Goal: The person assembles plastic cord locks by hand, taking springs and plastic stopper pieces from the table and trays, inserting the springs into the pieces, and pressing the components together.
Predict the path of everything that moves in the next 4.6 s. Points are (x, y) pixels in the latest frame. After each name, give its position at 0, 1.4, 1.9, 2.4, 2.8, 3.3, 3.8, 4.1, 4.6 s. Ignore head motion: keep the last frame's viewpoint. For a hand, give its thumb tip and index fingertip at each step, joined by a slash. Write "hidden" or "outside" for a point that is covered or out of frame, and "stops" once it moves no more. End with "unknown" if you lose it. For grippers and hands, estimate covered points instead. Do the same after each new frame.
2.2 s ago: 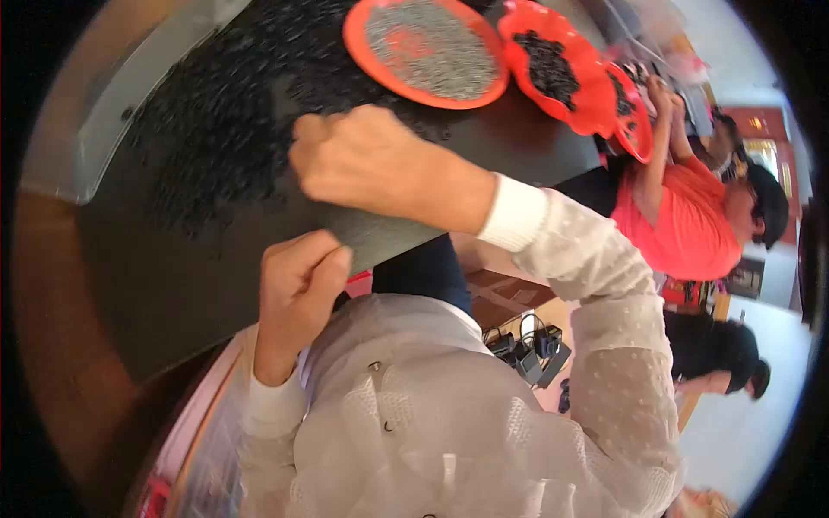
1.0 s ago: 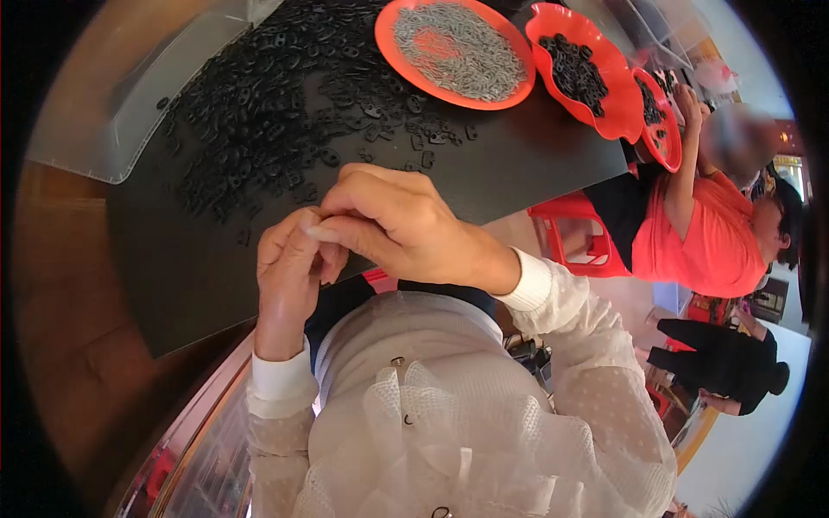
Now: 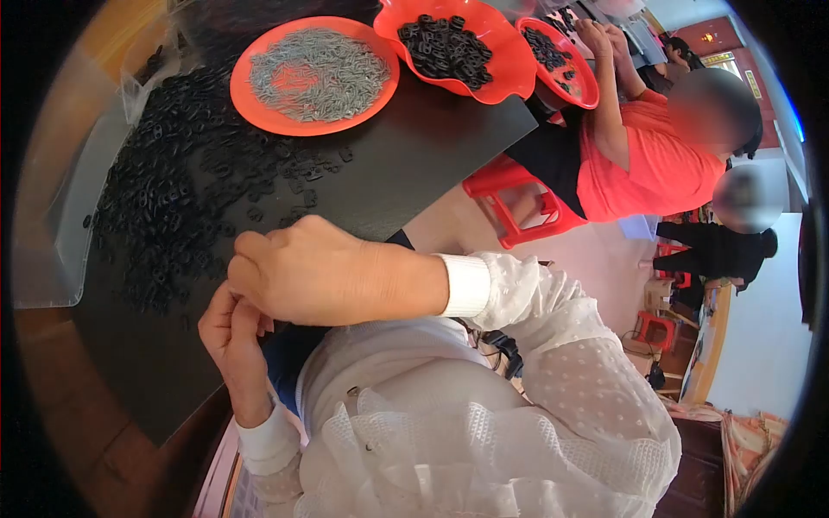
black plastic cord lock plunger: hidden (249, 292) (247, 308) stops
left hand: (245, 287)/(260, 293) (239, 299)/(255, 307) (233, 318)/(254, 316) (238, 316)/(243, 332) (236, 315)/(244, 330) (236, 317)/(243, 331) (241, 317)/(244, 329) stops
right hand: (267, 294)/(268, 276) (259, 153)/(266, 147) (244, 293)/(265, 283) (234, 302)/(259, 290) (229, 307)/(253, 294) (233, 289)/(246, 278) (198, 186)/(193, 182) (218, 234)/(215, 222) (228, 233)/(222, 222)

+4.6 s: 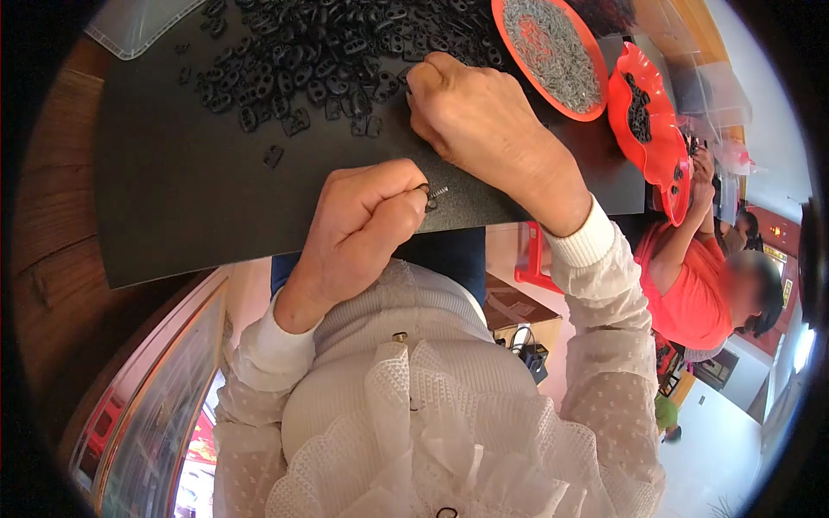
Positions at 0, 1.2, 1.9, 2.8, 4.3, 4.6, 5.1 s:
black plastic cord lock plunger: (427, 199) (443, 215) (422, 194) (434, 203) hidden hidden hidden
small metal spring: (440, 192) (453, 208) (432, 184) (448, 196) hidden hidden hidden
black oval cord lock housing: hidden hidden hidden (461, 187) (440, 174) (441, 183) (445, 198)
left hand: (413, 198)/(405, 218) (434, 216)/(434, 225) (414, 190)/(416, 206) (426, 207)/(415, 222) (414, 191)/(410, 214) (419, 178)/(425, 213) (419, 185)/(409, 215)
right hand: (430, 107)/(433, 92) (423, 154)/(400, 139) (474, 168)/(467, 174) (464, 182)/(466, 186) (434, 213)/(448, 174) (431, 222)/(448, 177) (436, 227)/(449, 174)

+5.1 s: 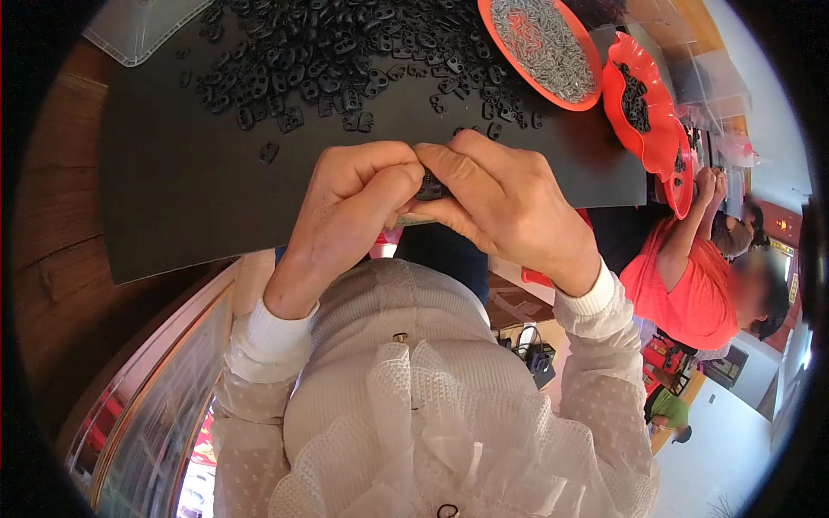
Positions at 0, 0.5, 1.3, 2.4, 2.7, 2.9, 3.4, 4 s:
black oval cord lock housing: (430, 185) (429, 196) (438, 192) hidden hidden hidden (465, 207) hidden
left hand: (404, 173)/(395, 203) (404, 184)/(389, 208) (404, 186)/(394, 212) (374, 167)/(382, 157) (390, 174)/(403, 165) (430, 197)/(436, 209) (411, 193)/(405, 224) (423, 202)/(408, 225)
right hand: (423, 214)/(433, 161) (425, 218)/(453, 191) (425, 225)/(452, 183) (452, 246)/(466, 215) (488, 237)/(478, 214) (469, 207)/(466, 218) (483, 192)/(491, 222) (691, 106)/(677, 99)

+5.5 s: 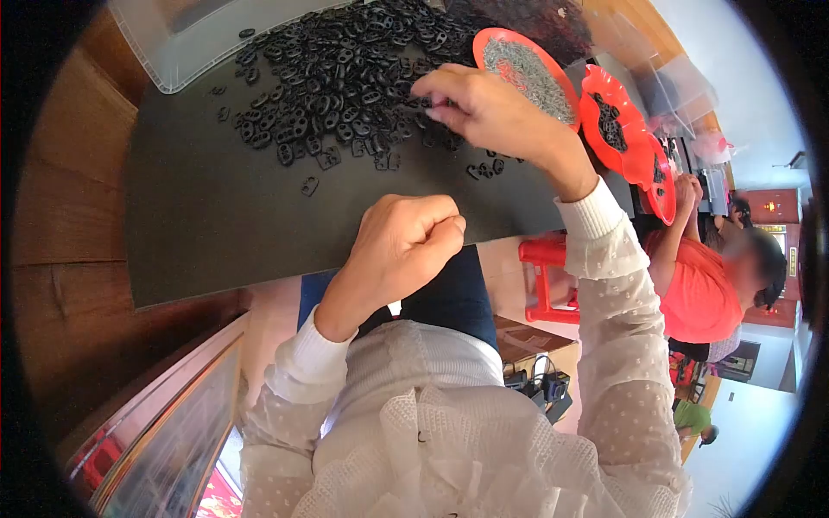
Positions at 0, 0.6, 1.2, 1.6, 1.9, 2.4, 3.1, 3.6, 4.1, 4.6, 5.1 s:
black oval cord lock piece: (420, 104) (423, 90) (465, 150) (443, 175) (437, 192) hidden hidden hidden hidden hidden hidden
left hand: (454, 221)/(428, 238) (452, 219)/(430, 237) (450, 187)/(449, 206) (431, 171)/(442, 196) (420, 174)/(424, 215) (460, 212)/(427, 239) (459, 209)/(432, 240) (446, 190)/(438, 227) (417, 166)/(430, 197) (442, 207)/(454, 222) (440, 215)/(437, 231)
right hand: (436, 113)/(428, 96) (431, 92)/(435, 83) (473, 140)/(471, 160) (469, 191)/(456, 162) (462, 212)/(457, 183) (475, 166)/(486, 169) (454, 154)/(454, 144) (459, 150)/(460, 139) (460, 211)/(463, 194) (469, 210)/(477, 216) (527, 83)/(527, 74)

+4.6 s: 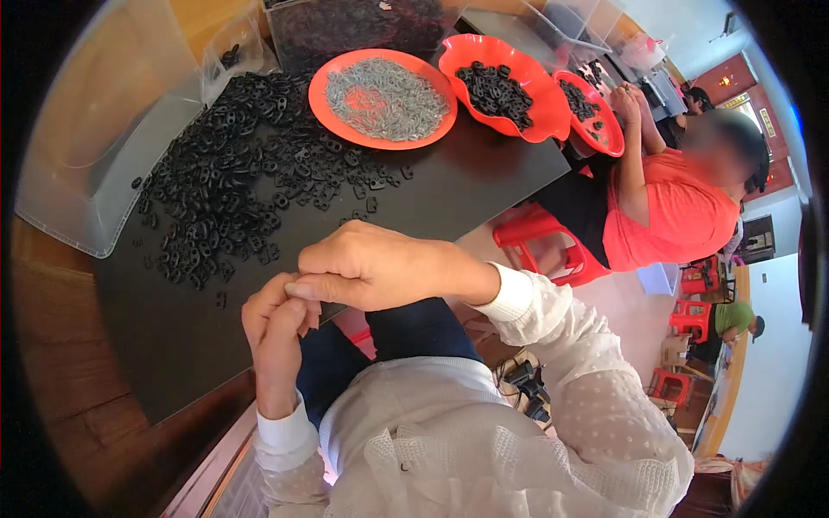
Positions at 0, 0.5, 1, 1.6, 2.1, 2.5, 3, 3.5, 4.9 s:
black plastic cord lock plunger: hidden (307, 291) (304, 290) (296, 287) (298, 296) (293, 296) (289, 287) (298, 288) (287, 285)
left hand: (293, 293)/(314, 299) (299, 298)/(304, 312) (294, 292)/(303, 309) (286, 290)/(300, 304) (288, 298)/(301, 313) (278, 293)/(295, 305) (282, 292)/(291, 308) (292, 296)/(294, 309) (278, 289)/(296, 300)
right hand: (302, 294)/(329, 286) (365, 107)/(366, 95) (370, 97)/(378, 92) (309, 268)/(341, 268) (286, 292)/(324, 297) (273, 289)/(305, 292) (287, 284)/(303, 276) (298, 299)/(306, 288) (278, 229)/(283, 212)

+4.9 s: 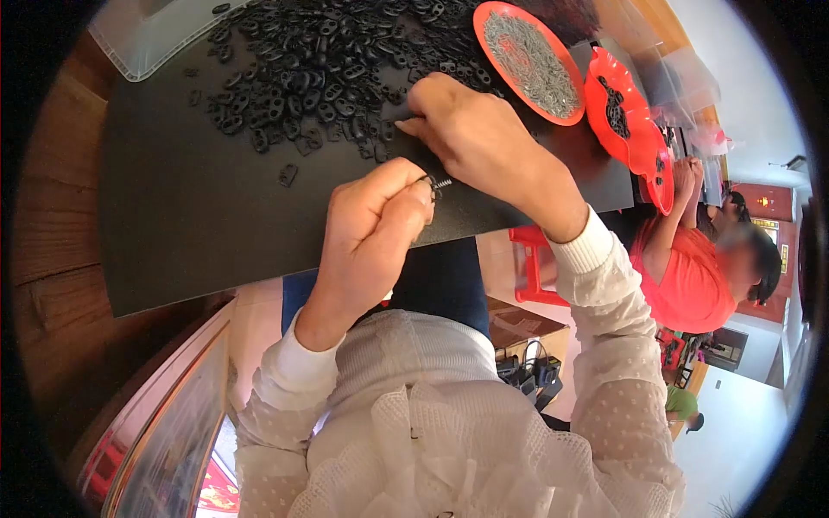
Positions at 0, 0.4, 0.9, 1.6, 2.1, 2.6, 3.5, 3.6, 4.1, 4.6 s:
black plastic cord lock plunger: (429, 188) (423, 187) (409, 181) (435, 210) (441, 203) (449, 199) hidden hidden hidden hidden
small metal spring: (443, 184) (435, 178) (417, 170) (448, 207) (452, 199) hidden hidden hidden hidden hidden
black oval cord lock housing: hidden (452, 164) (434, 198) (468, 201) (467, 197) (462, 193) (461, 213) (467, 215) (459, 233) (458, 228)
left hand: (418, 188)/(426, 210) (411, 190)/(424, 202) (391, 179)/(409, 202) (426, 207)/(415, 233) (429, 210)/(427, 231) (445, 208)/(443, 229) (448, 186)/(435, 230) (454, 197)/(436, 234) (443, 219)/(416, 245) (439, 216)/(413, 231)
right hand: (413, 123)/(432, 109) (457, 152)/(447, 160) (451, 197)/(430, 186) (472, 183)/(471, 208) (470, 182)/(475, 205) (463, 182)/(469, 198) (443, 239)/(468, 198) (442, 240)/(467, 199) (446, 256)/(478, 216) (448, 246)/(479, 220)

